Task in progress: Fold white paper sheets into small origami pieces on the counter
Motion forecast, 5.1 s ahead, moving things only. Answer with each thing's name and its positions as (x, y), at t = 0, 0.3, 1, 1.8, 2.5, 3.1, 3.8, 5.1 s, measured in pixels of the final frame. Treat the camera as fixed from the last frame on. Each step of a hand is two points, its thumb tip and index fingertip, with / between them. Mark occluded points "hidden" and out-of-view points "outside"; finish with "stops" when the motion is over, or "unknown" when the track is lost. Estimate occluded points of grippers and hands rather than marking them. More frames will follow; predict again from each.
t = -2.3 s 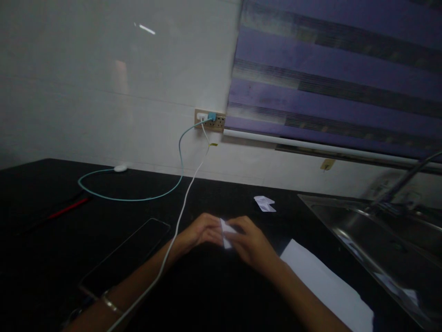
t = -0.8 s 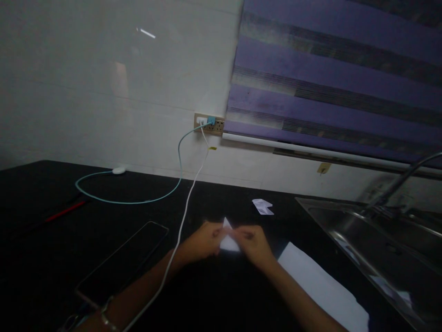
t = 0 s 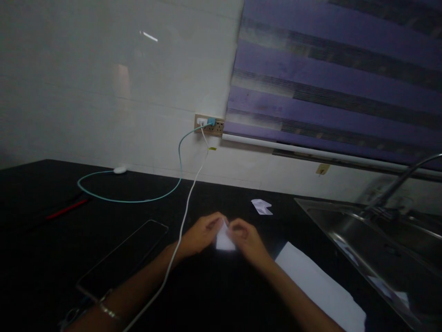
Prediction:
folded white paper: (224, 238) (223, 234) (221, 249) (225, 228) (223, 222) (225, 226) (226, 231) (227, 220)
left hand: (224, 221)/(227, 227) (223, 220)/(221, 227) (225, 229)/(214, 246) (229, 231)/(219, 252) (227, 222)/(222, 245) (227, 227)/(222, 241) (221, 220)/(219, 233) (225, 217)/(223, 220)
right hand: (227, 232)/(229, 234) (226, 231)/(223, 229) (227, 233)/(230, 233) (230, 230)/(226, 221) (229, 239)/(228, 218) (235, 226)/(229, 226) (228, 232)/(231, 241) (228, 232)/(228, 230)

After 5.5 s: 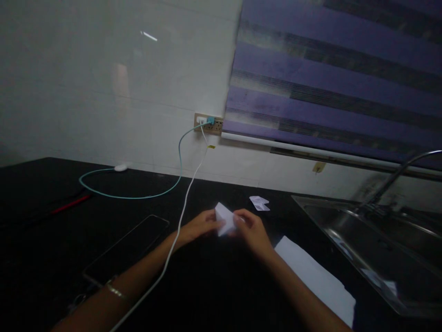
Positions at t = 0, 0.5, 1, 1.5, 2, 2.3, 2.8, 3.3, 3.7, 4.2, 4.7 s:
left hand: (226, 222)/(226, 219) (230, 230)/(224, 242) (231, 227)/(226, 236) (230, 228)/(224, 239) (234, 223)/(228, 238) (234, 224)/(229, 238) (233, 228)/(228, 241) (232, 226)/(227, 239) (232, 224)/(228, 237) (232, 224)/(228, 239) (231, 219)/(230, 233)

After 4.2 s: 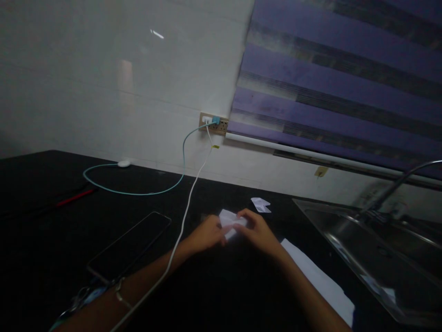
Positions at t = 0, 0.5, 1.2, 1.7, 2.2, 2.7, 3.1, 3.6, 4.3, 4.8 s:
left hand: (234, 225)/(229, 239) (233, 219)/(232, 233) (228, 221)/(230, 213) (227, 223)/(228, 216) (228, 223)/(228, 223) (227, 223)/(230, 217) (224, 221)/(229, 219) (222, 215)/(226, 213) (227, 232)/(228, 241) (230, 224)/(232, 239)

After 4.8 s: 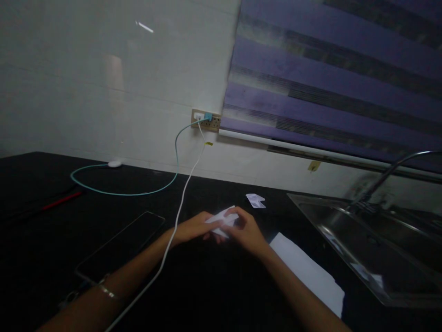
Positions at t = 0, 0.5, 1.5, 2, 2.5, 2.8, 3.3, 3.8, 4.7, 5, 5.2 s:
folded white paper: (222, 220) (222, 224) (226, 223) (224, 217) (225, 210) (224, 210) (227, 207) (227, 208) (221, 209) (218, 211) (218, 214)
left hand: (224, 220)/(226, 235) (224, 219)/(225, 239) (222, 222)/(222, 235) (219, 215)/(220, 226) (221, 210)/(223, 210) (222, 210)/(224, 213) (220, 209)/(221, 199) (228, 216)/(228, 219) (219, 204)/(221, 215) (214, 211)/(215, 213) (214, 213)/(213, 218)
right hand: (223, 227)/(225, 217) (226, 227)/(226, 217) (230, 218)/(230, 220) (235, 213)/(231, 213) (235, 209)/(230, 206) (234, 211)/(230, 212) (235, 210)/(236, 205) (235, 210)/(237, 209) (231, 214)/(226, 211) (235, 212)/(225, 219) (231, 224)/(226, 227)

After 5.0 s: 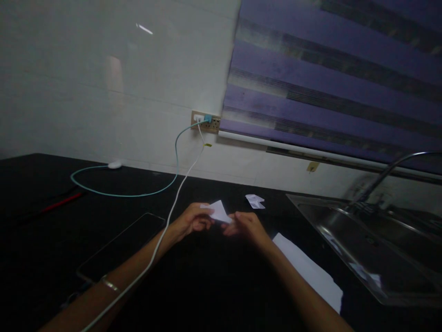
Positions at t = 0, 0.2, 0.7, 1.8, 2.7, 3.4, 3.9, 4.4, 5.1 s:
folded white paper: (218, 212) (218, 215) (222, 216) (216, 206) (218, 210) (217, 230) (217, 243) (220, 223) (223, 224)
left hand: (214, 212)/(215, 214) (214, 214)/(213, 219) (214, 209)/(216, 218) (223, 211)/(222, 224) (218, 210)/(220, 210) (219, 228)/(224, 230) (226, 243)/(230, 245) (223, 217)/(221, 228) (226, 224)/(225, 226)
right hand: (235, 213)/(225, 220) (231, 225)/(226, 228) (230, 227)/(230, 230) (231, 214)/(228, 212) (225, 223)/(221, 225) (227, 218)/(226, 223) (226, 233)/(226, 233) (232, 214)/(229, 219) (227, 218)/(224, 214)

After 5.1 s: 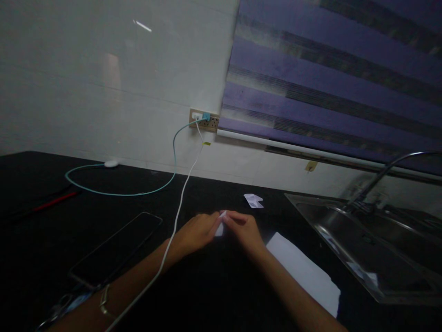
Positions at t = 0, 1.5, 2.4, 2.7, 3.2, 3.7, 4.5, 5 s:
folded white paper: (220, 224) (223, 221) (218, 222) (220, 222) (220, 225) (223, 213) stops
left hand: (224, 224)/(223, 226) (223, 217)/(223, 211) (222, 222)/(223, 233) (222, 214)/(224, 229) (221, 211)/(220, 215) (217, 215)/(218, 209) (217, 210)/(213, 212) (216, 210)/(215, 206)
right hand: (225, 217)/(221, 214) (233, 218)/(229, 214) (228, 218)/(226, 210) (228, 218)/(227, 216) (225, 228)/(225, 215) (230, 218)/(228, 213) (231, 215)/(229, 214) (231, 216)/(232, 215)

